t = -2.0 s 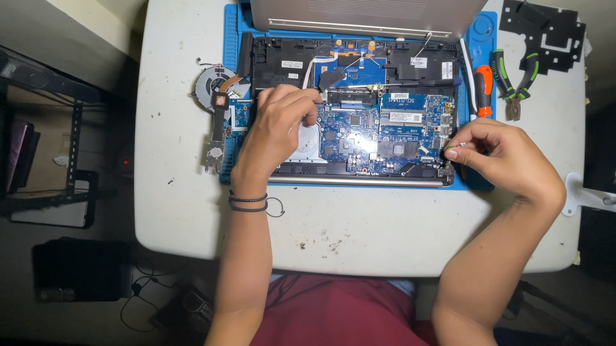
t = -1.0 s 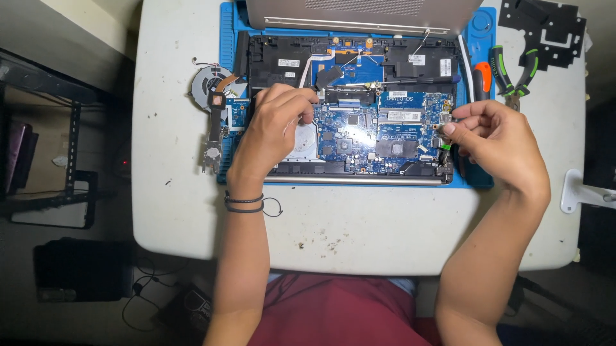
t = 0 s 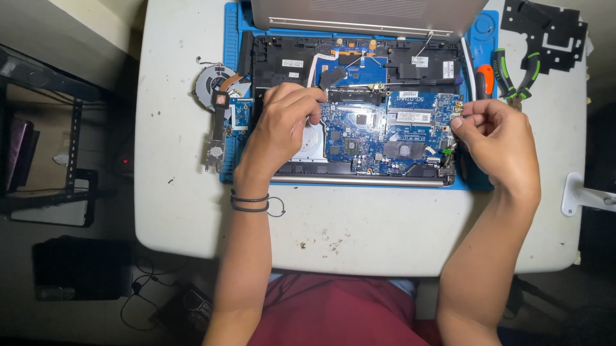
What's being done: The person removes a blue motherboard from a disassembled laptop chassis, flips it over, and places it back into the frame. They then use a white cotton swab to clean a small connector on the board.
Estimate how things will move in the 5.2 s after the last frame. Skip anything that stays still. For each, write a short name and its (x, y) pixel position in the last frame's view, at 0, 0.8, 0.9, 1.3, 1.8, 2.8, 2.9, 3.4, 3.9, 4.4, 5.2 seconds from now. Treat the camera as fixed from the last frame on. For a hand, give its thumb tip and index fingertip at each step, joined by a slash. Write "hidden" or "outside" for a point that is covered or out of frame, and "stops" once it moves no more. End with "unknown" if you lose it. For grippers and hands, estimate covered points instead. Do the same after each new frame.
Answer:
slim black screwdriver with blue cap: (421, 84) (421, 84) (421, 84) (421, 84) (421, 85) (425, 98) (424, 99) (419, 100) (420, 99) (418, 100) (450, 88)
left hand: (295, 114)/(308, 125) (302, 118)/(319, 125) (303, 117)/(321, 124) (305, 111)/(322, 114) (303, 101)/(316, 95) (342, 109)/(353, 102) (347, 112)/(354, 101) (345, 110)/(347, 99) (352, 112)/(349, 101) (346, 112)/(348, 104) (300, 96)/(313, 86)
right hand: (457, 120)/(459, 113) (456, 124)/(456, 116) (461, 121)/(459, 119) (473, 108)/(473, 113) (452, 89)/(444, 80) (449, 94)/(452, 89) (448, 94)/(452, 91) (438, 101)/(445, 91) (439, 102)/(446, 92) (440, 98)/(444, 88) (473, 85)/(481, 82)

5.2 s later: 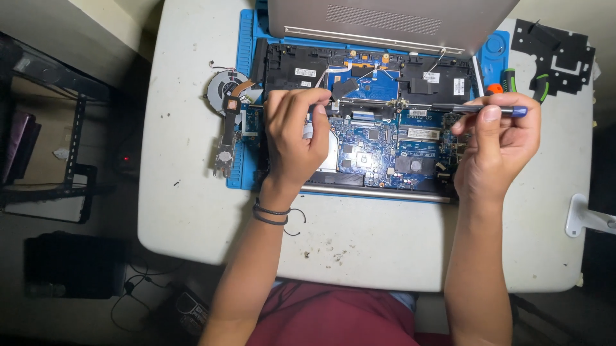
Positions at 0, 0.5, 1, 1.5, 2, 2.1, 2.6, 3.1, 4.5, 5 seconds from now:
slim black screwdriver with blue cap: (465, 108) (460, 102) (448, 101) (427, 103) (420, 105) (419, 106) (417, 106) (409, 104) (429, 102) (429, 102)
left hand: (315, 108)/(329, 98) (312, 124)/(330, 115) (322, 128)/(341, 117) (346, 135)/(366, 135) (357, 143)/(371, 147) (355, 141)/(369, 147) (353, 140)/(365, 141) (334, 133)/(336, 138) (293, 147)/(300, 160) (296, 142)/(303, 158)
right hand: (489, 106)/(495, 103) (481, 104)/(492, 98) (468, 100)/(482, 94) (445, 112)/(443, 103) (440, 113)/(432, 102) (435, 113)/(430, 102) (421, 117)/(422, 108) (404, 112)/(399, 114) (256, 108)/(260, 100) (254, 116)/(255, 105)

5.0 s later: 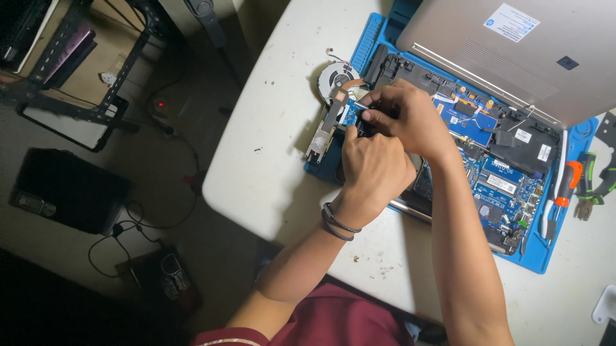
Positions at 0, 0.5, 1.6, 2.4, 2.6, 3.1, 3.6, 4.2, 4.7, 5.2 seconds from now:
small blue port circuit board: (352, 115) (352, 116) (443, 118) (499, 130) (483, 135) (471, 168) (495, 149) (480, 159) (481, 159) (486, 164)
white and gray toothbrush: (557, 184) (557, 184) (557, 184) (557, 184) (557, 184) (557, 184) (557, 184) outside outside outside
left hand: (394, 152)/(390, 168) (396, 151)/(391, 166) (437, 147)/(433, 165) (497, 141)/(492, 145) (491, 144)/(488, 139) (484, 177)/(489, 174) (509, 160)/(498, 153) (493, 167)/(486, 166) (493, 165)/(480, 161) (491, 173)/(520, 160)
right hand: (363, 115)/(366, 104) (362, 122)/(368, 106) (465, 121)/(464, 122) (535, 142)/(535, 137) (538, 152)/(541, 142) (543, 159)/(543, 155) (584, 203)/(576, 196) (564, 201)/(561, 202) (601, 199)/(605, 202) (580, 169)/(562, 152)

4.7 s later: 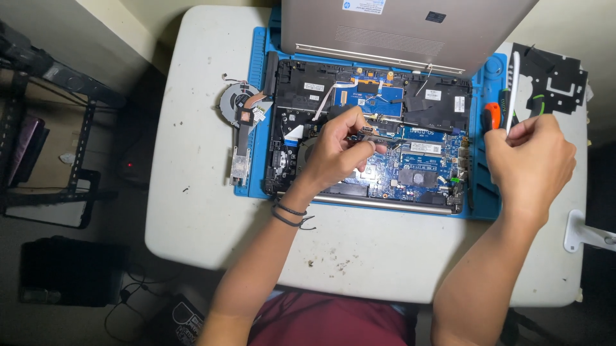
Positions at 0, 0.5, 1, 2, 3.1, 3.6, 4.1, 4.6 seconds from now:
small blue port circuit board: (372, 139) (373, 144) (367, 130) (368, 118) (379, 129) (377, 122) (377, 122) (375, 128)
white and gray toothbrush: (510, 108) (441, 117) (435, 114) (427, 113) (440, 114) (440, 112) (440, 112) (429, 117)
left hand: (373, 145)/(357, 146) (367, 154)/(390, 134) (366, 136)/(357, 138) (366, 121)/(372, 108) (380, 128)/(390, 120) (369, 122)/(379, 115) (371, 122)/(379, 115) (372, 125)/(382, 121)
right hand: (506, 140)/(512, 141) (456, 123)/(437, 111) (447, 108)/(446, 111) (442, 119)/(423, 105) (442, 118)/(424, 114) (440, 113)/(426, 116) (440, 116)/(427, 118) (428, 118)/(419, 121)

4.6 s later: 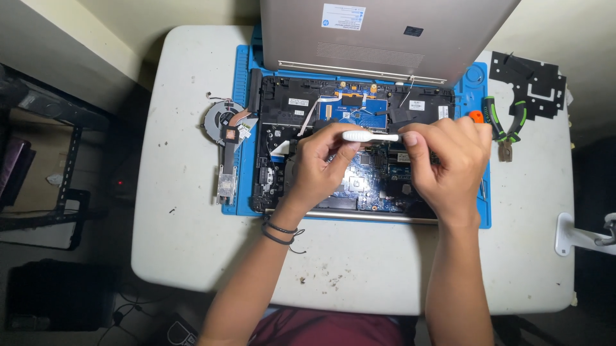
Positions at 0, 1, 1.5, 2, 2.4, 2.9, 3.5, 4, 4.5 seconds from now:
white and gray toothbrush: (401, 137) (407, 138) (401, 139) (416, 136) (410, 139) (435, 129) (414, 139) stops
left hand: (355, 139)/(364, 134) (349, 140)/(358, 134) (361, 145)/(366, 139) (356, 140)/(360, 135) (355, 143)/(365, 136) (346, 134)/(355, 128) (354, 142)/(358, 131) (354, 145)/(352, 135) (354, 146)/(351, 137)
right hand: (410, 131)/(401, 133) (421, 129)/(410, 142) (415, 130)/(405, 146) (431, 127)/(422, 147) (427, 128)/(419, 149) (451, 119)/(448, 145) (422, 133)/(425, 146) (426, 132)/(432, 146) (424, 132)/(430, 146)

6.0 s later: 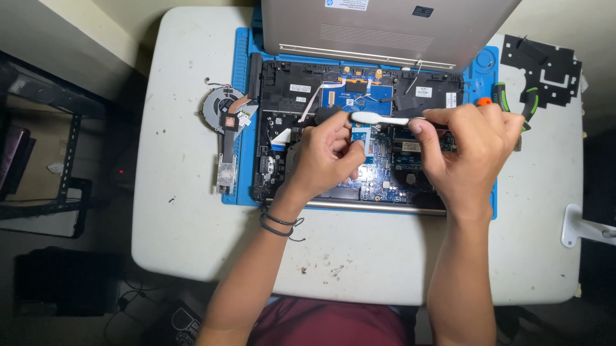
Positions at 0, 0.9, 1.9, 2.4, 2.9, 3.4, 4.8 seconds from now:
small blue port circuit board: (361, 137) (359, 140) (356, 129) (359, 139) (355, 139) (346, 144) (359, 151)
white and gray toothbrush: (410, 121) (400, 124) (426, 114) (408, 133) (400, 137) (390, 136) (393, 149)
left hand: (361, 144)/(350, 150) (358, 148)/(356, 146) (353, 143)/(342, 145) (363, 145)/(361, 134) (353, 137)/(374, 121) (329, 115)/(375, 114) (354, 124)/(371, 116)
right hand: (420, 114)/(426, 127) (407, 119)/(415, 128) (436, 110)/(438, 124) (382, 135)/(388, 137) (375, 138)/(381, 136) (367, 137)/(389, 133) (362, 143)/(359, 142)

